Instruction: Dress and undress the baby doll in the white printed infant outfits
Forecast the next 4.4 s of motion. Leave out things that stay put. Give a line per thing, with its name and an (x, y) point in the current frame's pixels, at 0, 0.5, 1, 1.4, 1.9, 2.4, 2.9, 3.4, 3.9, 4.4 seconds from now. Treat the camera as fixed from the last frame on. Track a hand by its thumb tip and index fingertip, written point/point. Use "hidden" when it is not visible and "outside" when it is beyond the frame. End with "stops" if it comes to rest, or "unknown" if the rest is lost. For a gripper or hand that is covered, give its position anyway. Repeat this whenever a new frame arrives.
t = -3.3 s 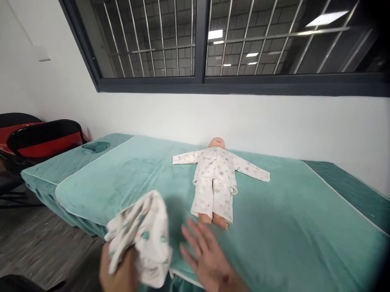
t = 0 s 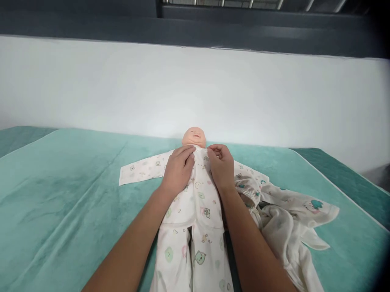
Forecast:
white printed baby shirt: (196, 188) (196, 189) (195, 188) (195, 189) (195, 188) (195, 187) (195, 190) (194, 191) (194, 192) (193, 196)
left hand: (192, 154)/(199, 149) (193, 154)/(197, 148) (193, 155)/(198, 148) (192, 156)/(200, 150) (193, 155)/(200, 150) (193, 155)/(199, 155) (195, 160)/(202, 160) (198, 164)/(203, 164) (200, 169)/(201, 169) (198, 189)/(201, 189)
right hand: (211, 150)/(211, 148) (204, 153)/(198, 148) (203, 153)/(198, 148) (204, 153)/(201, 151) (205, 150)/(201, 151) (211, 148)/(208, 149) (202, 149)/(201, 157) (200, 150)/(199, 158) (203, 151)/(202, 159) (207, 177)/(202, 178)

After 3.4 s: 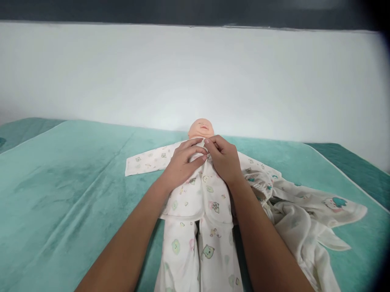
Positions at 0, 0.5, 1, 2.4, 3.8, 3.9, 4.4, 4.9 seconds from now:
white printed baby shirt: (201, 183) (201, 185) (200, 188) (201, 175) stops
left hand: (205, 156)/(210, 156) (208, 161)/(209, 161) (205, 181)/(208, 182) (165, 167)/(164, 163) (161, 156)/(166, 148) stops
right hand: (207, 141)/(206, 150) (211, 142)/(210, 151) (214, 169)/(210, 170) (234, 160)/(235, 160) (253, 180)/(254, 172) (232, 164)/(235, 153) (249, 159)/(241, 149) (236, 164)/(226, 149)

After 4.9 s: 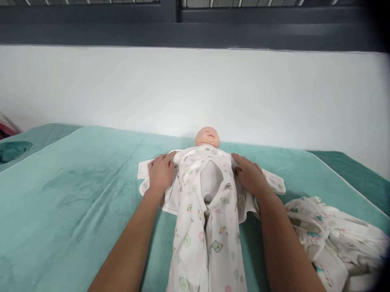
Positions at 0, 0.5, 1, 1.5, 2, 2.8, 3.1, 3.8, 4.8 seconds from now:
baby doll: (208, 183) (208, 183) (206, 187) (219, 184) (213, 186) (215, 185) (215, 185) (214, 182) (199, 181)
white printed baby shirt: (208, 178) (203, 180) (195, 182) (181, 189) (179, 190) (212, 184) (212, 183) (212, 182) (241, 188)
left hand: (170, 161)/(176, 153) (165, 162)/(171, 156) (166, 161)/(173, 158) (163, 166)/(169, 159) (173, 164)/(175, 154) (175, 165)/(181, 152) (196, 160)/(199, 151) (242, 171)/(241, 168) (222, 156)/(226, 151)
right hand: (240, 170)/(231, 155) (219, 157)/(214, 142) (172, 163)/(172, 162) (184, 158)/(188, 153) (175, 157)/(178, 153) (253, 169)/(248, 157) (245, 163)/(243, 160) (247, 165)/(244, 161) (256, 166)/(252, 159)

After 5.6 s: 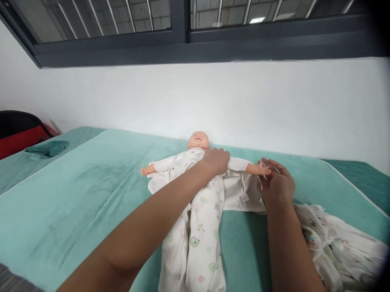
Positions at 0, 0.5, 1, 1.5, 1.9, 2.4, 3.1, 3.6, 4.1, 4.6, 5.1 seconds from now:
white printed baby shirt: (241, 191) (231, 189) stops
white printed baby pants: (194, 227) (194, 227) (196, 219) (195, 222) (196, 223) (196, 226) (197, 227) (195, 225) (196, 228) (196, 235) (194, 240)
left hand: (223, 164)/(226, 158) (180, 158)/(183, 158) (187, 162)/(184, 161) (193, 167)/(188, 157) (195, 169)/(187, 160) (192, 168)/(187, 172) (182, 170)/(179, 174) (178, 169)/(177, 171) (180, 184)/(179, 182) (179, 201)/(174, 196) (180, 232)/(172, 218)
right hand: (267, 172)/(271, 163) (226, 165)/(223, 159) (214, 167)/(216, 159) (214, 169)/(215, 161) (215, 170)/(220, 171) (217, 172)/(223, 179) (216, 188)/(221, 185) (213, 178)/(223, 183) (215, 200)/(221, 199) (220, 208)/(223, 216) (207, 233)/(218, 233)

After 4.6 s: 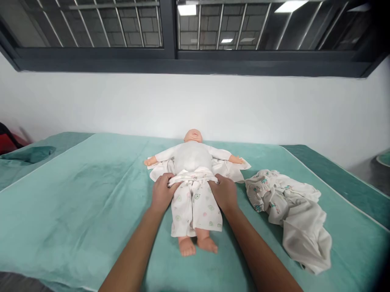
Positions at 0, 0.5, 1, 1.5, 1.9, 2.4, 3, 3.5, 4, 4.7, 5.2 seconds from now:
white printed baby pants: (195, 203) (194, 204) (193, 208) (198, 217) (197, 221) (188, 253) outside (166, 220) (115, 253) outside hidden
left hand: (179, 180)/(174, 178) (183, 198)/(175, 192) (179, 224)/(176, 198) (192, 263)/(188, 212) (186, 257)/(187, 224) (173, 280)/(185, 252) unknown
right hand: (211, 181)/(214, 186) (204, 196)/(211, 197) (211, 228)/(211, 205) (208, 250)/(212, 217) (213, 281)/(209, 218) (204, 268)/(208, 246) outside (147, 210)/(177, 201) unknown

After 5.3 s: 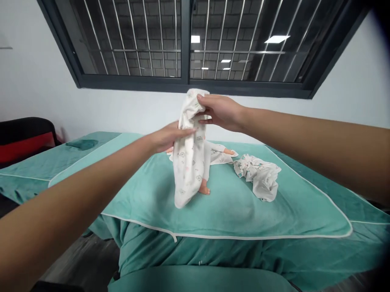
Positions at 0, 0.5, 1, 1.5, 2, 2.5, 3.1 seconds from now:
baby doll: (206, 157) (206, 157) (195, 148) (187, 140) (155, 138) (150, 139) (155, 142)
white printed baby shirt: (218, 156) (218, 156) (218, 156) (218, 156) (218, 156) (197, 159) (218, 151)
white printed baby pants: (190, 150) (168, 180) (168, 180) (168, 180) (168, 180) (168, 180) (176, 174)
left hand: (197, 127)/(201, 124) (174, 161)/(173, 154) (193, 156)/(192, 158) (186, 142)/(190, 147) (151, 142)/(156, 148) (146, 148)/(148, 141) (186, 156)/(190, 153)
right hand: (193, 98)/(192, 106) (195, 146)/(198, 137) (204, 139)/(209, 141) (196, 134)/(199, 141) (165, 132)/(169, 137) (181, 140)/(185, 145) (195, 159)/(195, 160)

